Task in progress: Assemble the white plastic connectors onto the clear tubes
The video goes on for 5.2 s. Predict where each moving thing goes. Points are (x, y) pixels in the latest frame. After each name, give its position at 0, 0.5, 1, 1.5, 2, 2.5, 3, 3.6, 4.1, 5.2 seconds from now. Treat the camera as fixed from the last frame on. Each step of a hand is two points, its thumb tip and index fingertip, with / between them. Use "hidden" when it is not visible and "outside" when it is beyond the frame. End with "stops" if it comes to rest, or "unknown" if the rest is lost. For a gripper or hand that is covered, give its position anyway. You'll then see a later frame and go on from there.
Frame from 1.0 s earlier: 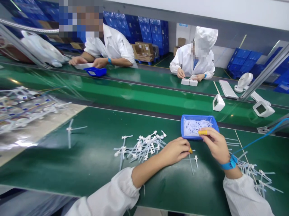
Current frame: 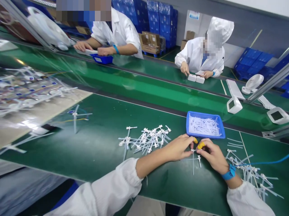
left hand: (191, 153)/(194, 149) (194, 156)/(197, 147) (194, 156)/(195, 146) (194, 156)/(195, 147) (194, 156)/(198, 145) (194, 154)/(197, 146) (194, 154)/(196, 147) (194, 153)/(196, 147) (194, 153)/(196, 147) (194, 149)/(193, 151)
right hand: (196, 150)/(197, 150) (196, 151)/(196, 151) (196, 152)/(195, 150) (196, 153)/(192, 152) (195, 153)/(193, 156) (195, 153)/(193, 156) (195, 153)/(193, 153) (197, 153)/(194, 154) (198, 152)/(193, 153) (200, 159)/(197, 163)

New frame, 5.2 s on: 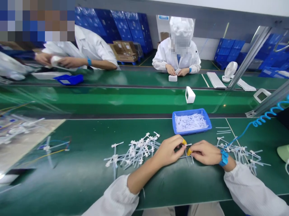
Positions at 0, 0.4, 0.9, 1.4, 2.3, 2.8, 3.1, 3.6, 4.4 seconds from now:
white connector with clear tubes: (186, 150) (176, 136) (185, 146) (189, 151) (189, 150) (188, 147) (187, 147) (187, 144) (246, 155)
left hand: (185, 146)/(185, 149) (174, 136)/(176, 137) (182, 147)/(182, 148) (188, 153)/(187, 154) (188, 152)/(185, 154) (184, 147)/(184, 150) (184, 148)/(184, 151) (184, 146)/(184, 148) (193, 164)/(194, 165)
right hand: (193, 154)/(190, 159) (193, 157)/(191, 162) (188, 151)/(186, 142) (189, 153)/(188, 154) (189, 149)/(189, 153) (188, 147)/(187, 147) (187, 148)/(188, 148) (187, 146)/(187, 146) (254, 157)/(251, 153)

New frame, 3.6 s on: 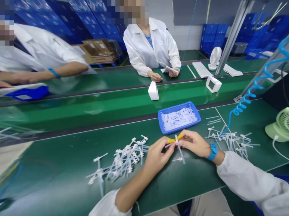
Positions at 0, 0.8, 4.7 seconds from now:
white connector with clear tubes: (177, 142) (238, 140) hidden
white connector with clear tubes: (180, 159) hidden (175, 152)
left hand: (174, 144)/(175, 146) (186, 160)/(188, 160) (182, 152)/(182, 150)
right hand: (176, 144)/(177, 143) (245, 141)/(242, 137) unknown

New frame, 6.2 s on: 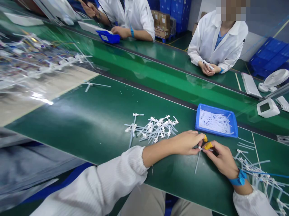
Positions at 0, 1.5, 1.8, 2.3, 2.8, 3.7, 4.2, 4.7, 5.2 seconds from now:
left hand: (199, 151)/(201, 146) (201, 152)/(201, 145) (200, 152)/(201, 143) (203, 146)/(202, 144) (201, 152)/(200, 146) (200, 148)/(201, 145) (201, 149)/(203, 143) stops
right hand: (204, 150)/(205, 151) (205, 149)/(202, 148) (205, 148)/(202, 146) (207, 147)/(206, 142) (210, 143)/(207, 145) (205, 147)/(204, 148) (205, 146)/(204, 148) (205, 148)/(203, 150) (205, 148)/(203, 151)

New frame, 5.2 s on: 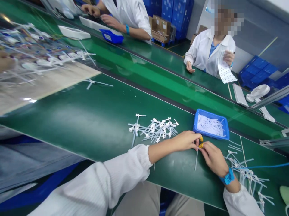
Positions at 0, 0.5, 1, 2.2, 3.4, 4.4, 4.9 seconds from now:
white connector with clear tubes: (198, 148) (199, 146) (200, 147) (207, 157) (208, 163) (207, 156) (206, 158)
left hand: (197, 151)/(200, 144) (198, 150)/(202, 143) (198, 148)/(205, 140) (206, 159)/(204, 156) (210, 164)/(205, 164) (206, 155)/(203, 156) (205, 157)/(202, 159)
right hand: (201, 149)/(199, 152) (200, 147)/(200, 151) (201, 146)/(202, 151) (212, 160)/(209, 155) (208, 163)/(206, 166) (211, 159)/(208, 155) (208, 159)/(205, 160)

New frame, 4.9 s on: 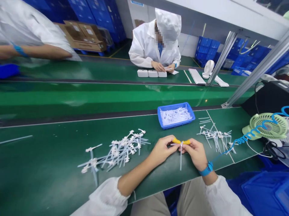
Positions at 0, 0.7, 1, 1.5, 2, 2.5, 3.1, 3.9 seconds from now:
white connector with clear tubes: (182, 145) (189, 143) (222, 135) hidden hidden hidden hidden hidden
white connector with one clear tube: hidden hidden hidden hidden hidden (145, 138) (135, 131) (166, 141)
left hand: (180, 144)/(179, 147) (180, 146)/(182, 144) (180, 146)/(182, 147) (185, 165)/(188, 162) (185, 165)/(183, 165) (184, 165)/(182, 166) (184, 164)/(181, 167) (186, 169)/(180, 172)
right hand: (182, 145)/(182, 147) (190, 142)/(189, 142) (226, 135)/(227, 131) (155, 144)/(149, 139) (149, 137)/(147, 136) (148, 135)/(139, 132) (151, 138)/(131, 136) (176, 142)/(167, 145)

